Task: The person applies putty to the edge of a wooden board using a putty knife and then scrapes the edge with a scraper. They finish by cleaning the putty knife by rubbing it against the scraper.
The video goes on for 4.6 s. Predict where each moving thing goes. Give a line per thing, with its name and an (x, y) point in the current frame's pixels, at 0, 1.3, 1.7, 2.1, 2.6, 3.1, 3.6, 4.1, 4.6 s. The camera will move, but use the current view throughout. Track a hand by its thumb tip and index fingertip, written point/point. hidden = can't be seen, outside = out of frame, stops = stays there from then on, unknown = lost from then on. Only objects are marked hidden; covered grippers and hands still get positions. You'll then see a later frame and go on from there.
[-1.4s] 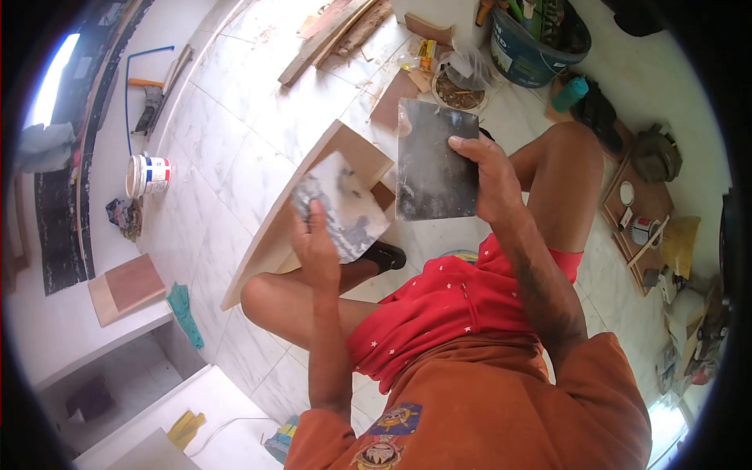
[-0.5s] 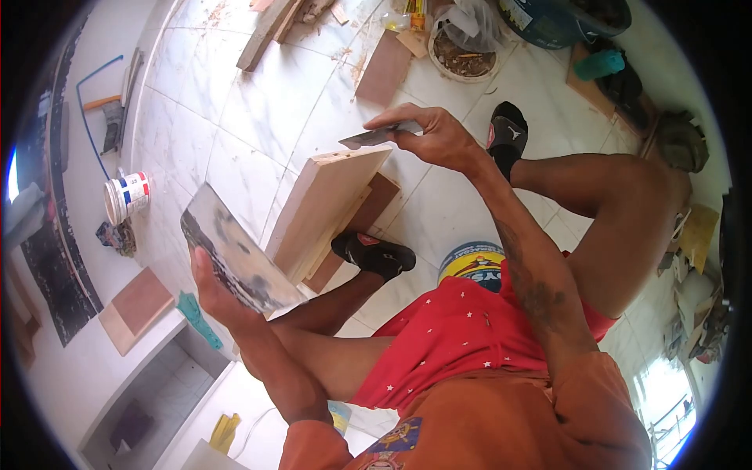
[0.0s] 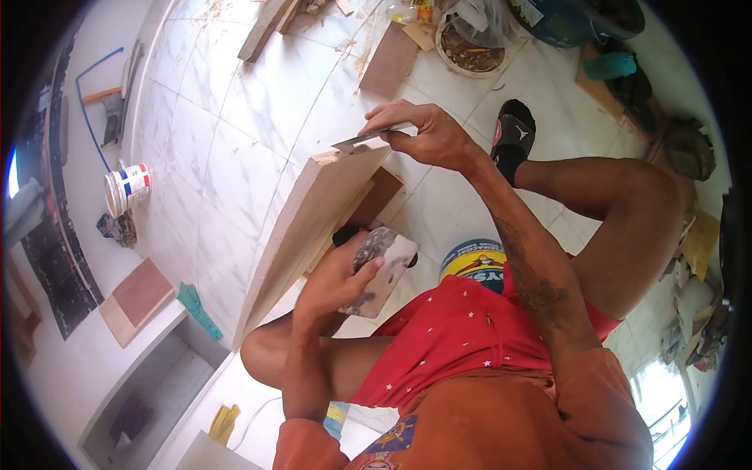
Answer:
dark rectangular metal scraper: (372, 136) (388, 156) (380, 147) (373, 155) (380, 146) (364, 149) (353, 158) (365, 149) (348, 164)
putty-smeared metal putty knife: (378, 270) hidden (358, 230) stops
large pale wooden board: (305, 229) hidden (299, 230) (300, 232) (298, 231) (296, 232) (295, 234) stops
right hand: (386, 138)/(366, 132) (411, 159)/(374, 153) (395, 152)/(366, 140) (398, 165)/(365, 151) (403, 153)/(371, 142) (386, 156)/(349, 141) (380, 167)/(346, 152) (396, 162)/(358, 143) (366, 187)/(339, 163)

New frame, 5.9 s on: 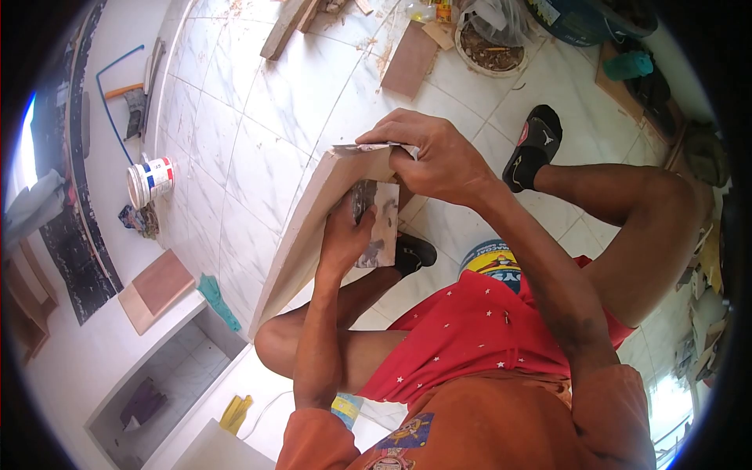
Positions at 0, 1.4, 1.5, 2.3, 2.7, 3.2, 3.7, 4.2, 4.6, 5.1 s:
dark rectangular metal scraper: (378, 147) (378, 143) (375, 145) (351, 156) (381, 144) (358, 144) (348, 120) (345, 114) (344, 121) (410, 138)
large pale wooden board: (311, 229) (311, 229) (311, 229) (305, 249) (311, 249) (308, 251) (309, 250) (308, 251) (308, 251) (316, 233)
left hand: (373, 208)/(359, 181) (373, 207)/(357, 179) (373, 207)/(358, 179) (370, 206)/(357, 183) (371, 208)/(361, 188) (368, 210)/(362, 197) (370, 209)/(359, 191) stops
right hand: (400, 153)/(366, 140) (403, 156)/(371, 141) (400, 158)/(369, 141) (385, 174)/(337, 163) (412, 161)/(362, 154) (383, 164)/(342, 160) (373, 144)/(334, 145) (366, 139)/(340, 143) (371, 144)/(340, 148) (427, 144)/(399, 133)

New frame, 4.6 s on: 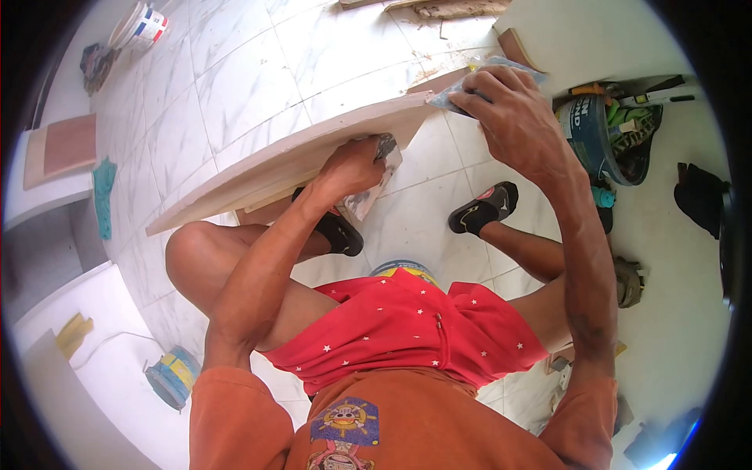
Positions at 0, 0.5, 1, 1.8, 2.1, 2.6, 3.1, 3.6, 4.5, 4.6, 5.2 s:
dark rectangular metal scraper: (484, 87) (471, 131) (448, 130) (457, 134) (443, 120) (456, 133) (450, 122) (463, 120) (439, 132) (439, 132) (450, 134)
large pale wooden board: (289, 164) (317, 151) (330, 141) stops
right hand: (483, 112)/(462, 97) (477, 143)/(468, 123) (456, 143)/(445, 122) (457, 148)/(453, 124) (446, 142)/(447, 113) (459, 151)/(451, 134) (455, 132)/(446, 132) (473, 131)/(456, 119) (444, 145)/(435, 123) (443, 145)/(434, 121) (452, 150)/(448, 124)

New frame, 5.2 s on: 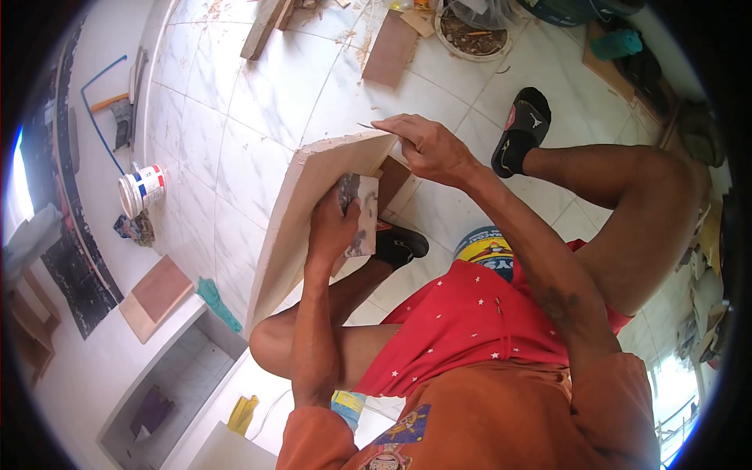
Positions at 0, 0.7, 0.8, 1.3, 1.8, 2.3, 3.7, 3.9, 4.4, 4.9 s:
dark rectangular metal scraper: (388, 130) (391, 139) (389, 134) (399, 147) (377, 140) (364, 122) (337, 114) (337, 116) (354, 129) (356, 151)
right hand: (404, 142)/(376, 124) (400, 150)/(387, 139) (401, 145)/(394, 137) (385, 140)/(372, 127) (379, 142)/(362, 130) (379, 124)/(354, 116) (334, 105)/(328, 119) (340, 103)/(328, 117) (373, 127)/(342, 129) (379, 171)/(342, 150)

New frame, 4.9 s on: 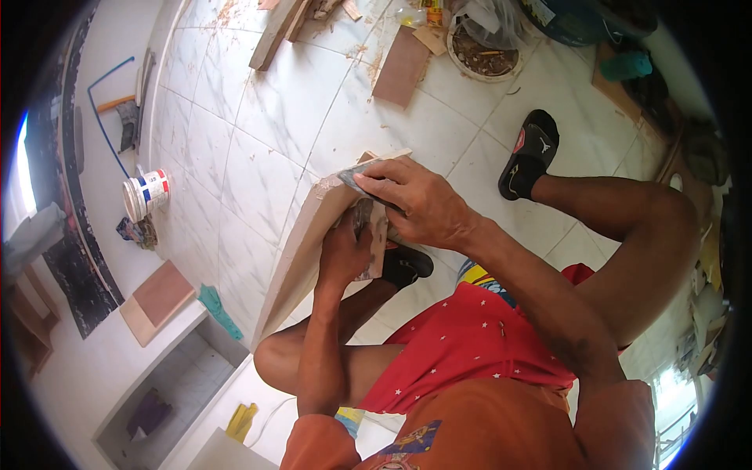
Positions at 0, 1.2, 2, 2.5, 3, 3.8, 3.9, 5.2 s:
dark rectangular metal scraper: (370, 182) (390, 160) (371, 170) (405, 162) (390, 176) (393, 149) (392, 158) (385, 159)
right hand: (393, 202)/(357, 181) (401, 169)/(394, 162) (386, 174)/(366, 162) (397, 158)/(392, 146) (365, 164)/(355, 145) (407, 153)/(384, 147) (406, 161)/(380, 154) (397, 159)/(378, 154)

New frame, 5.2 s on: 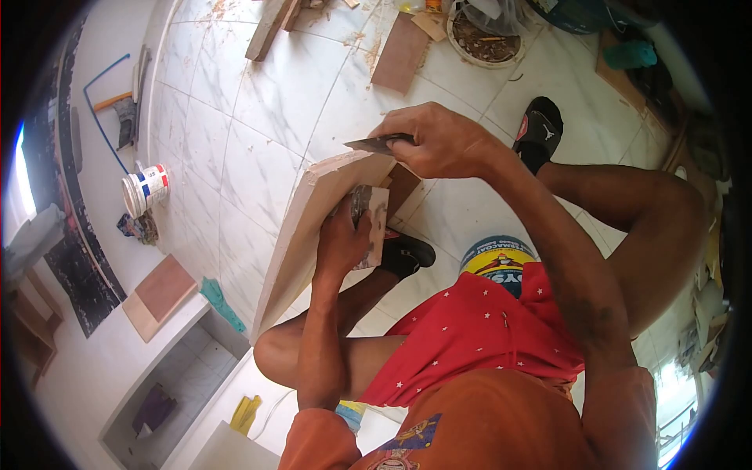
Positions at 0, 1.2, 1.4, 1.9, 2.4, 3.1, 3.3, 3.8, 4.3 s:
dark rectangular metal scraper: (383, 145) (376, 132) (372, 138) (377, 149) (378, 146) (370, 168) (393, 155) (391, 147) (387, 153)
right hand: (395, 145)/(376, 140) (390, 130)/(369, 125) (385, 139)/(366, 136) (391, 153)/(373, 148) (397, 160)/(376, 146) (386, 190)/(370, 164) (413, 177)/(391, 162) (414, 163)/(391, 148) (401, 158)/(380, 155)

